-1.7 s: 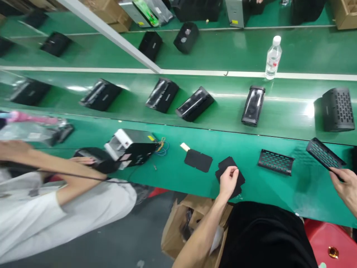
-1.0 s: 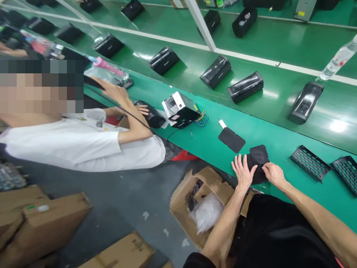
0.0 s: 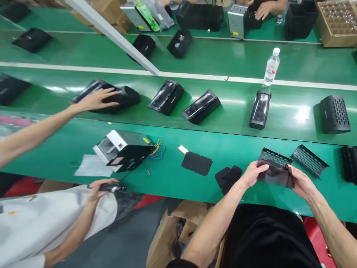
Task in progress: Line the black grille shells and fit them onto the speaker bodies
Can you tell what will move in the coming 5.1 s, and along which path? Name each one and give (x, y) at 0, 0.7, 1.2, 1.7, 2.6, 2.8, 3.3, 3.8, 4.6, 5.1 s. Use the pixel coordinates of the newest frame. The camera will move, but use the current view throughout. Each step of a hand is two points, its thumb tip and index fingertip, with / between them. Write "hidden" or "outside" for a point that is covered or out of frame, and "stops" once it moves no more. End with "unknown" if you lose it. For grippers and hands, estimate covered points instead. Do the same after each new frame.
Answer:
black perforated grille shell: (275, 156) (275, 162) (276, 169) (277, 175) (277, 174) (277, 174) (276, 174) (276, 173) (244, 165) (232, 157)
black speaker body: (261, 109) (261, 109) (261, 109) (261, 109) (261, 109) (261, 109) (261, 109) (261, 109) (275, 112) (264, 108)
black mesh liner: (276, 174) (274, 163) (275, 170) (277, 176) (277, 175) (277, 175) (276, 174) (276, 174) (244, 165) (231, 157)
left hand: (268, 162)/(269, 164) (263, 155)/(262, 149) (262, 157)/(258, 157) (261, 163)/(256, 162) (260, 166)/(258, 161) (260, 167)/(258, 161) (258, 167)/(256, 161) (258, 162)/(257, 160) (235, 148)/(259, 157) (217, 147)/(242, 141)
right hand: (290, 167)/(285, 169) (287, 165)/(290, 165) (293, 164)/(296, 169) (296, 170)/(299, 174) (298, 170)/(299, 171) (297, 170)/(298, 171) (296, 169)/(297, 171) (298, 167)/(297, 169) (278, 109)/(279, 113) (261, 110)/(264, 109)

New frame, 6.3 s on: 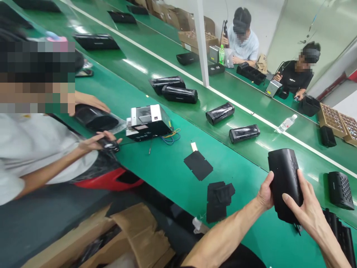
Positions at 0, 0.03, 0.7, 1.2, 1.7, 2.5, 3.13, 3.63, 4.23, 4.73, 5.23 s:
black perforated grille shell: hidden hidden hidden hidden hidden hidden (309, 188) (295, 160) (304, 154) stops
black speaker body: (285, 185) (285, 185) (296, 175) (304, 186) (310, 186) (335, 187) (306, 189) (295, 160) (303, 154) stops
black mesh liner: hidden hidden hidden hidden hidden hidden hidden hidden (230, 192) (233, 192) (236, 200)
thin stack of black mesh liners: (223, 194) (223, 194) (223, 194) (223, 194) (223, 194) (223, 194) (223, 194) (223, 194) (230, 196) (234, 194) (238, 200)
left hand: (272, 171)/(292, 174) (272, 171)/(292, 174) (276, 167)/(277, 160) (272, 175)/(276, 153) (270, 180)/(272, 166) (269, 195)/(269, 170) (266, 183)/(263, 183) (248, 164)/(246, 161) (228, 190)/(225, 195) (231, 189)/(234, 193) (239, 198)/(234, 200)
right hand: (285, 193)/(299, 170) (285, 193)/(299, 170) (289, 201)/(318, 189) (305, 214)/(318, 192) (291, 206)/(308, 180) (309, 230)/(311, 196) (292, 212)/(288, 206) (298, 177)/(294, 177) (271, 189)/(271, 195) (238, 199)/(237, 205) (242, 197)/(243, 208)

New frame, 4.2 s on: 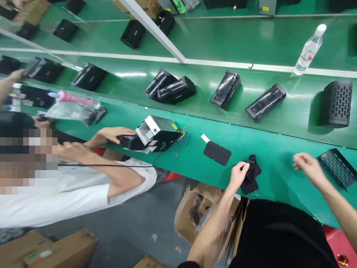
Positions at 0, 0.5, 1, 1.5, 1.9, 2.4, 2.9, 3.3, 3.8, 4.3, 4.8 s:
black mesh liner: (252, 165) (256, 165) (261, 171) (261, 169) (262, 171) (264, 166) (270, 166) (268, 168) (270, 172) (274, 169) (268, 168)
thin stack of black mesh liners: (252, 171) (256, 168) (261, 174) (261, 171) (262, 174) (263, 171) (270, 168) (270, 165) (279, 164) stops
left hand: (250, 164)/(249, 168) (251, 165)/(258, 164) (262, 171)/(260, 170) (260, 166)/(261, 169) (263, 168)/(260, 172) (269, 171)/(263, 175) (262, 166)/(261, 163) (262, 163)/(261, 166) (267, 166)/(264, 170) (269, 162)/(265, 169) (267, 167)/(267, 165)
right hand: (297, 155)/(298, 158) (263, 169)/(264, 174) (266, 167)/(270, 174) (262, 171)/(266, 175) (264, 169)/(266, 176) (266, 166)/(267, 169) (275, 164)/(277, 164) (269, 167)/(268, 170) (273, 167)/(274, 170) (280, 165)/(281, 171) (269, 170)/(271, 174)

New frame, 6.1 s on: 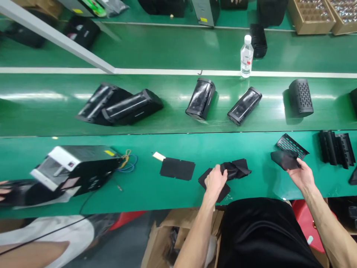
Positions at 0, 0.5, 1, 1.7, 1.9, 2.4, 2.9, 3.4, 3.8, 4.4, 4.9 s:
black perforated grille shell: (292, 146) (292, 146) (293, 146) (291, 151) (289, 154) (283, 170) (280, 175) (281, 174) (280, 174) (277, 172) (276, 170)
black mesh liner: (285, 160) (277, 164) (289, 152) (287, 154) (285, 157) (280, 170) (278, 175) (278, 175) (277, 174) (275, 173) (274, 171)
thin stack of black mesh liners: (235, 169) (225, 169) stops
left hand: (223, 170)/(221, 168) (273, 158)/(270, 160) (282, 144)/(282, 144) (280, 141)/(272, 142) (277, 144)/(267, 144) (264, 157)/(258, 156) (258, 164)/(254, 160) (258, 163)/(254, 160) (257, 162)/(254, 160) (250, 159)/(252, 159) (242, 152)/(250, 157)
right hand: (295, 158)/(292, 156) (296, 160)/(286, 162) (298, 154)/(296, 159) (302, 153)/(299, 153) (299, 155)/(298, 151) (300, 164)/(295, 159) (297, 167)/(292, 162) (298, 167)/(293, 161) (296, 168)/(291, 161) (297, 164)/(291, 160) (295, 159)/(288, 156)

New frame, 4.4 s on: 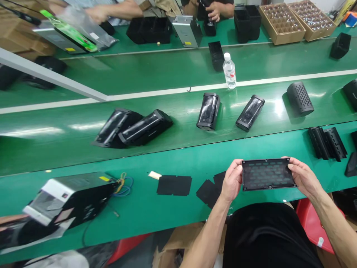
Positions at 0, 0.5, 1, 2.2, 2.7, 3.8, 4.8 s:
black perforated grille shell: (268, 174) (265, 172) (260, 178) (219, 162) (226, 168) hidden hidden
black speaker body: (250, 112) (250, 112) (250, 112) (249, 109) (262, 168) (230, 177) (253, 176)
black mesh liner: (268, 175) (266, 173) (264, 181) (228, 163) (235, 161) hidden hidden
left hand: (241, 164)/(245, 165) (233, 160)/(242, 163) (253, 156)/(263, 169) (215, 154)/(238, 154) (217, 156)/(244, 147) (235, 159)/(238, 138) (255, 157)/(273, 155)
right hand: (287, 164)/(282, 160) (285, 159)/(279, 157) (275, 158)/(269, 157) (259, 109)/(262, 112) (280, 156)/(276, 130) (260, 180)/(281, 146) (267, 178)/(274, 144)

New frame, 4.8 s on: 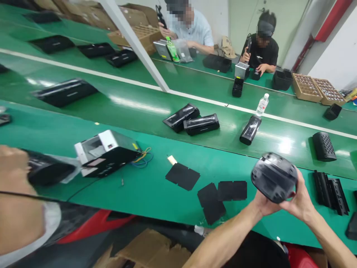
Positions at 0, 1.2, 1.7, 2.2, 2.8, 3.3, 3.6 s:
black perforated grille shell: hidden (271, 191) (289, 137) (294, 141) stops
black perforated grille shell: hidden hidden hidden (338, 185) (280, 182) stops
black speaker body: (274, 179) (269, 189) (288, 138) (292, 141) stops
black mesh liner: hidden hidden hidden hidden (236, 192) (233, 192) (262, 183)
left hand: (270, 173)/(284, 177) (254, 165)/(252, 171) (244, 174)/(239, 178) (240, 176)/(236, 180) (215, 194)/(215, 194) (221, 194)/(214, 186) (219, 193)/(213, 185)
right hand: (277, 194)/(291, 164) (280, 201)/(279, 192) (294, 146)/(291, 150) (347, 190)/(346, 199) (247, 198)/(250, 204) (236, 192)/(237, 198) (274, 185)/(273, 192)

